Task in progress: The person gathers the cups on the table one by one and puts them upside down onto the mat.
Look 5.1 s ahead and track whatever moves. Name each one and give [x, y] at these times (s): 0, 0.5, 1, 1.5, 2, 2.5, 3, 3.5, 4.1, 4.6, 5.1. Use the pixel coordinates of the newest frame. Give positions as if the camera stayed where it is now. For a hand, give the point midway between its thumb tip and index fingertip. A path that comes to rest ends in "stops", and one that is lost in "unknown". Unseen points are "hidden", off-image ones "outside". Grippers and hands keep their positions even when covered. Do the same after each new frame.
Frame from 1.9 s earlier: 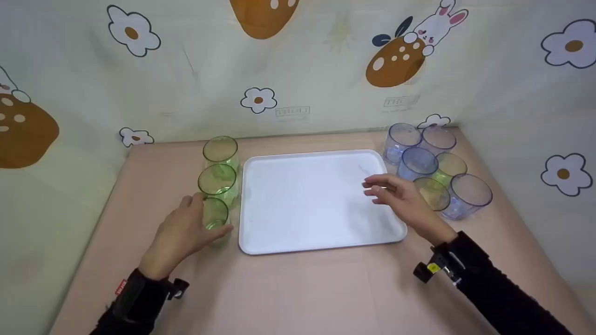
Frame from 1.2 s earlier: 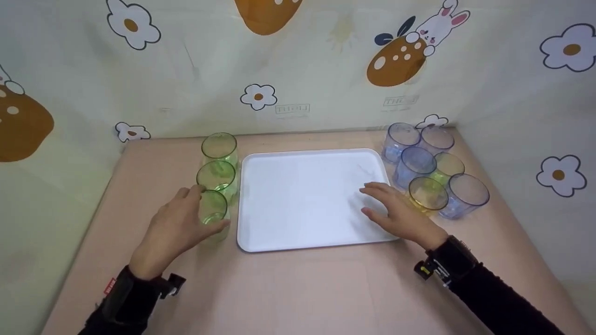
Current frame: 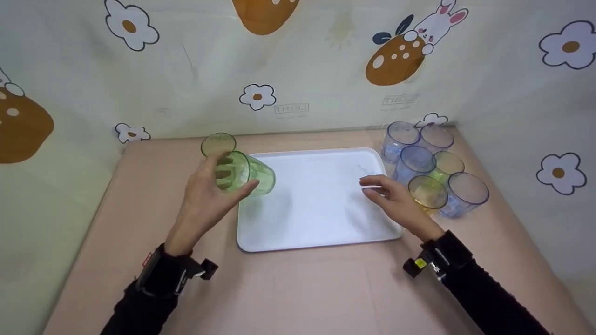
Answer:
green translucent cup: [247, 174] [273, 163] [301, 160] [323, 162] [329, 168] [328, 170] [335, 167] [352, 161] [359, 159] stops
left hand: [241, 170] [260, 158] [281, 155] [301, 160] [309, 166] [309, 167] [304, 169] [287, 172] [249, 182] [213, 179] [208, 182]
right hand: [359, 189] [352, 176] [342, 168] [337, 162] [336, 160] [335, 162] [339, 162] [355, 156] [361, 153] stops

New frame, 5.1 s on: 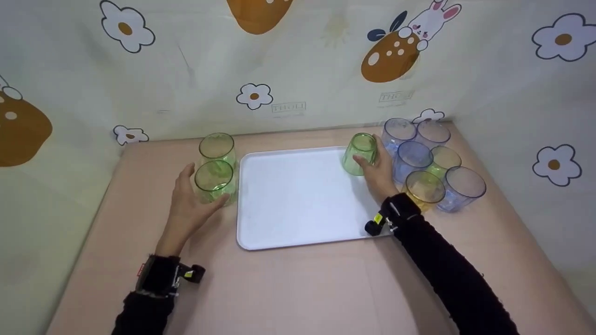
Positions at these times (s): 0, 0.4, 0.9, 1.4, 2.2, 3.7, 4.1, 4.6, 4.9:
green translucent cup: [216, 182] [216, 183] [217, 182] [216, 181] [220, 172] [263, 160] [284, 158] [299, 157] [308, 157]
left hand: [207, 182] [210, 182] [211, 179] [212, 178] [216, 170] [245, 157] [260, 156] [277, 155] [289, 152]
right hand: [362, 148] [362, 148] [363, 150] [371, 142] [358, 150] [347, 158] [346, 155] [348, 149] [339, 156]

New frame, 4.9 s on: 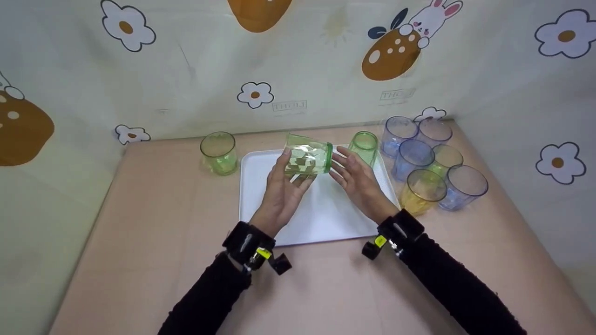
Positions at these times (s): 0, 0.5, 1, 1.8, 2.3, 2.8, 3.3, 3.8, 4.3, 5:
green translucent cup: [308, 155] [326, 158] [327, 160] [327, 164] [335, 164] [342, 166] [340, 166] [336, 168] [334, 168] [331, 158]
left hand: [289, 150] [307, 151] [308, 154] [307, 161] [285, 168] [249, 160] [211, 156] [207, 157] [203, 161] [204, 162]
right hand: [339, 154] [330, 156] [325, 156] [327, 159] [336, 159] [345, 159] [344, 159] [341, 160] [336, 158] [329, 148]

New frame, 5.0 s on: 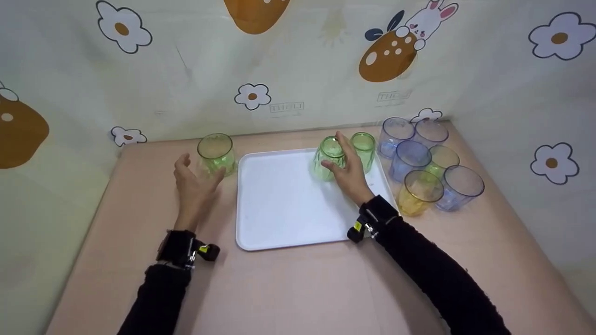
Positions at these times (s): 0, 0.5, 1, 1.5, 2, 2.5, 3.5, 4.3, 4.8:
green translucent cup: [217, 154] [217, 154] [217, 154] [217, 154] [217, 154] [217, 154] [217, 155] [211, 152] [222, 143]
left hand: [202, 164] [200, 166] [202, 166] [204, 165] [205, 162] [205, 158] [214, 152] [208, 150] [212, 140]
right hand: [326, 149] [323, 149] [324, 151] [330, 151] [348, 147] [353, 154] [335, 178] stops

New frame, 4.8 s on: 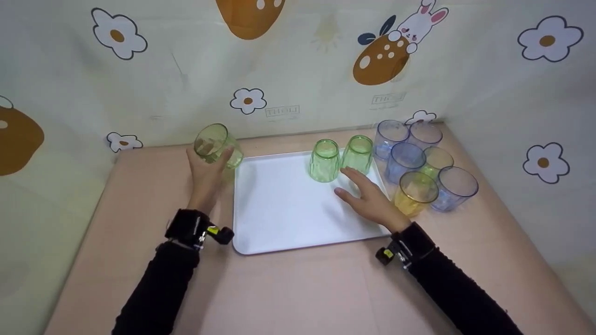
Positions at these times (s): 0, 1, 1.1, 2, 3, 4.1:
green translucent cup: [218, 147] [245, 147] [249, 147] [281, 153] [310, 164] [312, 165]
left hand: [208, 145] [235, 145] [238, 145] [267, 152] [292, 156] [296, 159]
right hand: [335, 182] [347, 168] [348, 166] [341, 161] [318, 160] [314, 161]

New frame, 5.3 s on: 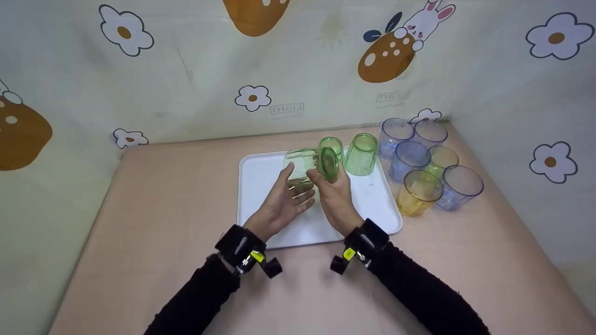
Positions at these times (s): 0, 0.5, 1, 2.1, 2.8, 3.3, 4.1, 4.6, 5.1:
green translucent cup: [312, 166] [312, 165] [310, 165] [298, 165] [295, 163] stops
left hand: [296, 175] [295, 183] [281, 188] [244, 179] stops
right hand: [313, 160] [311, 162] [309, 161] [294, 157] [292, 155] [292, 155] [291, 156] [291, 155] [300, 153]

